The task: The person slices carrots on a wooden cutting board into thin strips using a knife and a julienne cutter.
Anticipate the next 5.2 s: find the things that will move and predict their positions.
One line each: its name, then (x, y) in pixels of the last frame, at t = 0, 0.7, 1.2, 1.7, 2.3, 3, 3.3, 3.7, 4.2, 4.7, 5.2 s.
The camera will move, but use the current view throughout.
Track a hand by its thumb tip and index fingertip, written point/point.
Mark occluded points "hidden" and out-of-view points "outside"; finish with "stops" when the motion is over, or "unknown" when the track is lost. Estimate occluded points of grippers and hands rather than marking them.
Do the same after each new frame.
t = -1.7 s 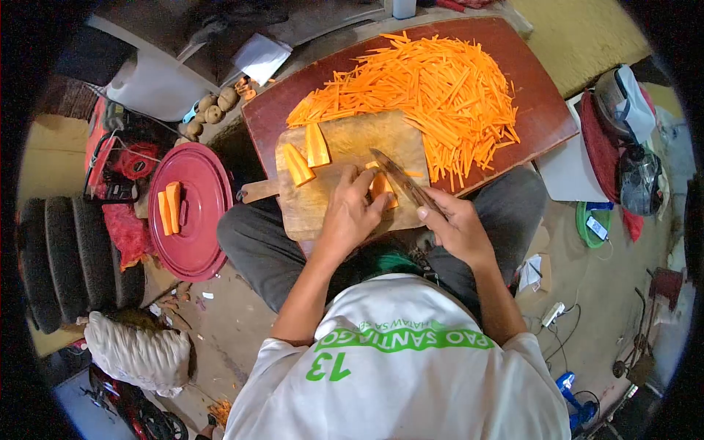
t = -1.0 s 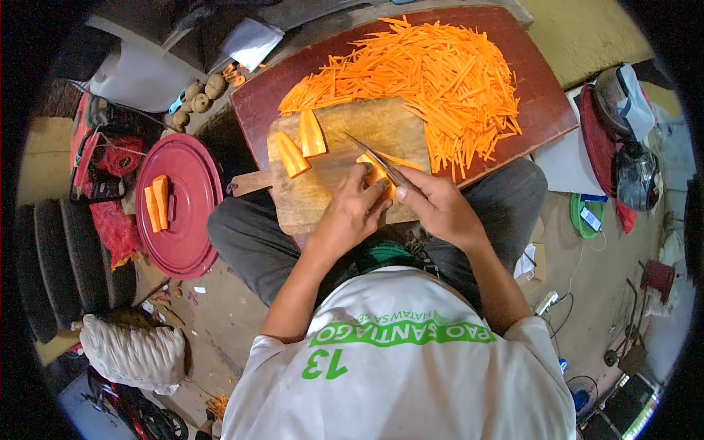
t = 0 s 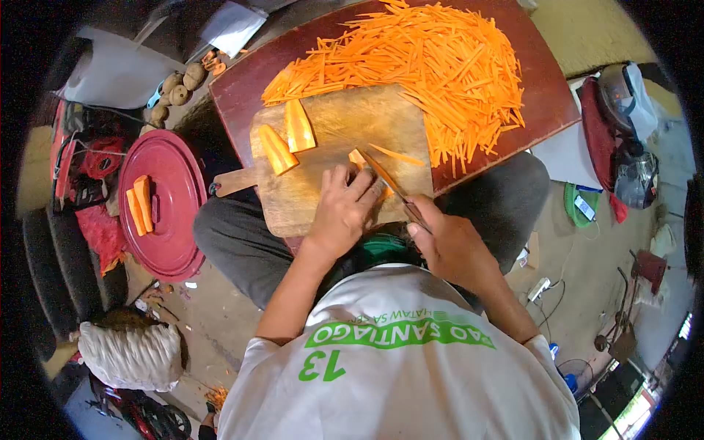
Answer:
kitchen knife with patterned blade: (394, 188) (375, 175) (376, 176) (363, 169) (365, 174) (381, 199) (376, 192) (367, 180) (370, 190) (370, 193) (375, 201)
peeled carrot piece: (366, 172) (366, 174) (366, 175) (364, 176) (364, 176) (367, 179) (366, 182) (368, 184) (368, 186) stops
left hand: (371, 208)/(381, 182) (369, 212)/(382, 183) (369, 209)/(379, 183) (370, 209)/(378, 185) (367, 212)/(372, 189) (367, 212)/(371, 191) (364, 213)/(370, 191) (363, 210)/(367, 192) (361, 214)/(366, 193) stops
right hand: (408, 230)/(410, 201) (394, 216)/(396, 190) (394, 214)/(394, 190) (381, 208)/(385, 185) (387, 213)/(390, 195) (390, 232)/(395, 210) (395, 230)/(393, 207) (382, 217)/(384, 200) (386, 225)/(386, 202) (386, 230)/(389, 213) (391, 236)/(391, 220)

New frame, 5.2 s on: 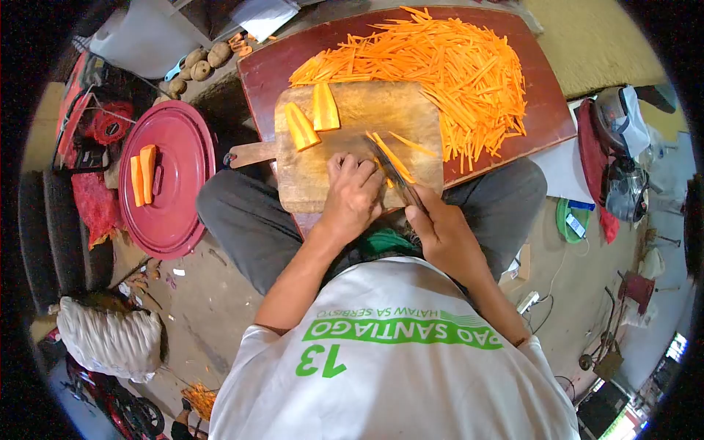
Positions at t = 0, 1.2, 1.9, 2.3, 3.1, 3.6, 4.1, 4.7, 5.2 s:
kitchen knife with patterned blade: (396, 178) (413, 185) (464, 104) (501, 75) (466, 111) (492, 146) (483, 152) (464, 156) (437, 157)
left hand: (375, 197)/(381, 178) (364, 178)/(367, 165) (372, 188)/(372, 181) (375, 191)/(377, 182) (428, 133)/(423, 120) (477, 101)/(478, 80) (476, 114)/(480, 102) (441, 101)/(457, 86) (330, 132)/(328, 90)
right hand: (409, 212)/(409, 198) (426, 216)/(422, 196) (480, 128)/(478, 114) (515, 103)/(509, 91) (478, 158)/(481, 128) (492, 182)/(487, 155) (478, 183)/(472, 157) (474, 189)/(474, 159) (455, 196)/(447, 171)

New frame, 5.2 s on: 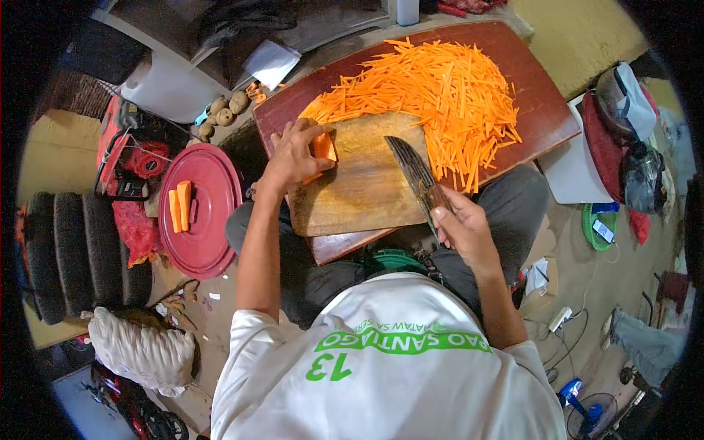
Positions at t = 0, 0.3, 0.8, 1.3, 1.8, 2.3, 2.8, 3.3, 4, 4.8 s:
kitchen knife with patterned blade: (416, 176) (418, 175) (399, 192) (395, 190) (386, 183) (380, 181) (380, 180) (369, 174) (388, 191) (363, 173)
peeled carrot piece: (323, 147) (357, 169) (377, 180) (375, 179) (374, 179) (373, 179) (374, 180) (370, 179) stops
left hand: (329, 166)/(325, 130) (368, 186)/(354, 155) (378, 199)/(375, 180) (375, 200)/(380, 181) (374, 200)/(378, 181) (374, 200)/(378, 182) (372, 207)/(378, 187) (373, 207)/(382, 189) (371, 209)/(379, 189) (370, 213)/(378, 194)
right hand: (435, 209)/(430, 187) (434, 207)/(427, 186) (410, 218)/(407, 190) (408, 223)/(411, 198) (404, 218)/(405, 197) (398, 212)/(396, 190) (397, 208)/(399, 197) (385, 202)/(383, 182) (400, 221)/(402, 202) (380, 204)/(379, 179)

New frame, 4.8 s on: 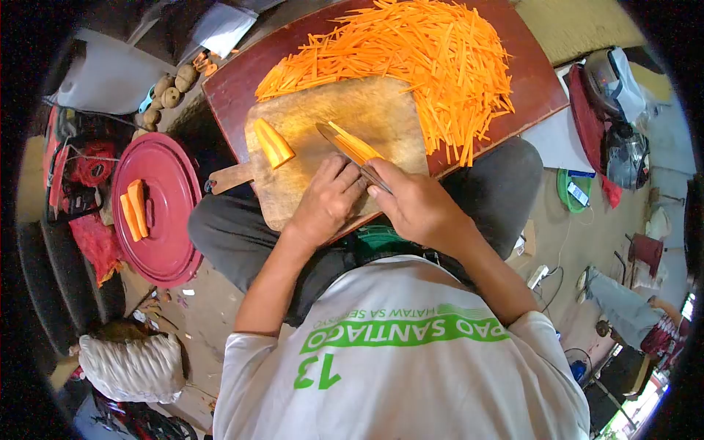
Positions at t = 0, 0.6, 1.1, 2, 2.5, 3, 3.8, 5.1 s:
kitchen knife with patterned blade: (352, 155) (372, 173) (370, 179) (356, 160) (350, 150) (363, 172) (342, 163) (357, 160)
left hand: (359, 198)/(367, 176) (359, 197)/(362, 177) (357, 199)/(361, 177) (357, 197)/(360, 176) (356, 197)/(361, 176) (356, 197)/(359, 178) (353, 197)/(356, 181) (350, 190)/(354, 167)
right hand: (376, 193)/(372, 162) (392, 208)/(386, 180) (388, 208)/(383, 182) (373, 187)/(369, 171) (373, 182)/(369, 166) (384, 206)/(379, 185) (362, 188)/(360, 168) (385, 189)/(380, 177)

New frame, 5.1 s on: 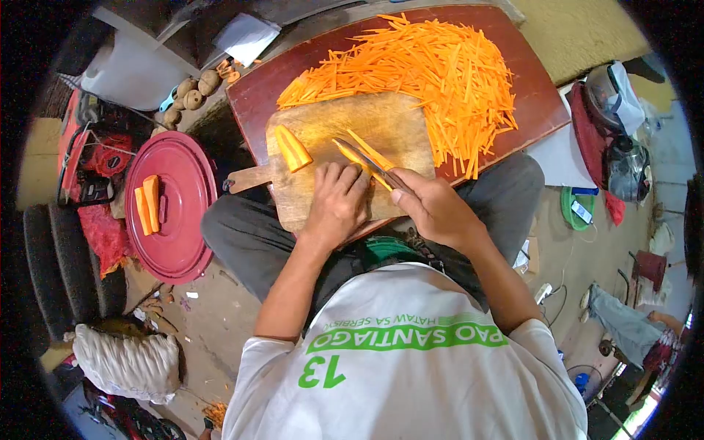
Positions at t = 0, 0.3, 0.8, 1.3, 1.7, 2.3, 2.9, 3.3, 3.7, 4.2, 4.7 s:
kitchen knife with patterned blade: (372, 165) (367, 164) (368, 169) (383, 151) (385, 182) (397, 127) (421, 57) (480, 105) (394, 161) (423, 173) (442, 168)
left hand: (363, 196)/(368, 174) (361, 197)/(367, 174) (361, 197)/(367, 174) (362, 189)/(366, 174) (344, 170)/(340, 169) (349, 174)/(347, 171) (353, 177)/(353, 169) (353, 174)/(351, 170) (350, 173)/(349, 168) (400, 152)/(404, 129) (420, 138)/(430, 107)
right hand: (397, 192)/(392, 183) (388, 191)/(389, 181) (388, 195)/(385, 178) (406, 181)/(396, 178) (408, 207)/(405, 202) (424, 147)/(415, 139) (449, 75)/(445, 62) (468, 106)/(464, 84) (417, 202)/(414, 177) (419, 208)/(417, 186) (438, 198)/(442, 173)

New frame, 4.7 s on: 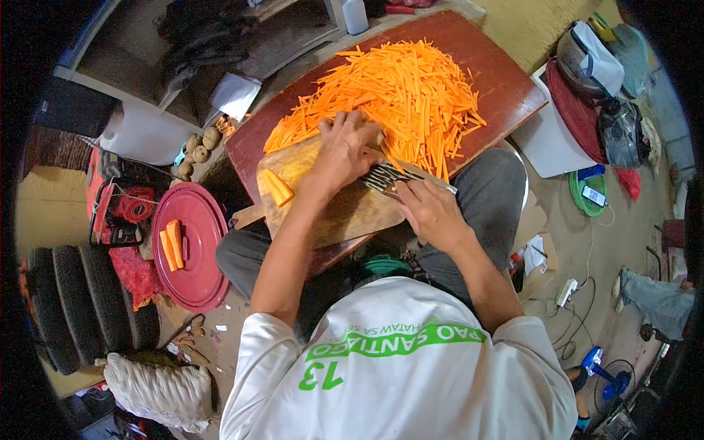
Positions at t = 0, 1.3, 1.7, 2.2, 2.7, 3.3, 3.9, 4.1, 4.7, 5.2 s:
kitchen knife with patterned blade: (400, 180) (374, 177) (373, 177) (376, 177) (375, 177) (356, 206) (346, 208) (350, 207) (348, 221) (345, 218)
peeled carrot piece: (277, 188) (277, 186) (278, 186) (328, 201) (329, 204) (318, 206) (315, 202) (321, 202) stops
left hand: (377, 157)/(379, 128) (281, 197)/(262, 177) (288, 200)/(270, 171) (345, 217)/(319, 191) (333, 224)/(321, 189) (327, 216)/(311, 199) (324, 207)/(311, 196) stops
right hand: (404, 208)/(400, 184) (392, 210)/(387, 190) (395, 212)/(386, 184) (396, 212)/(392, 189) (393, 210)/(393, 190) (381, 234)/(378, 213) (371, 229)/(366, 212) (374, 234)/(371, 213) (372, 252)/(372, 230) (372, 252)/(368, 227)

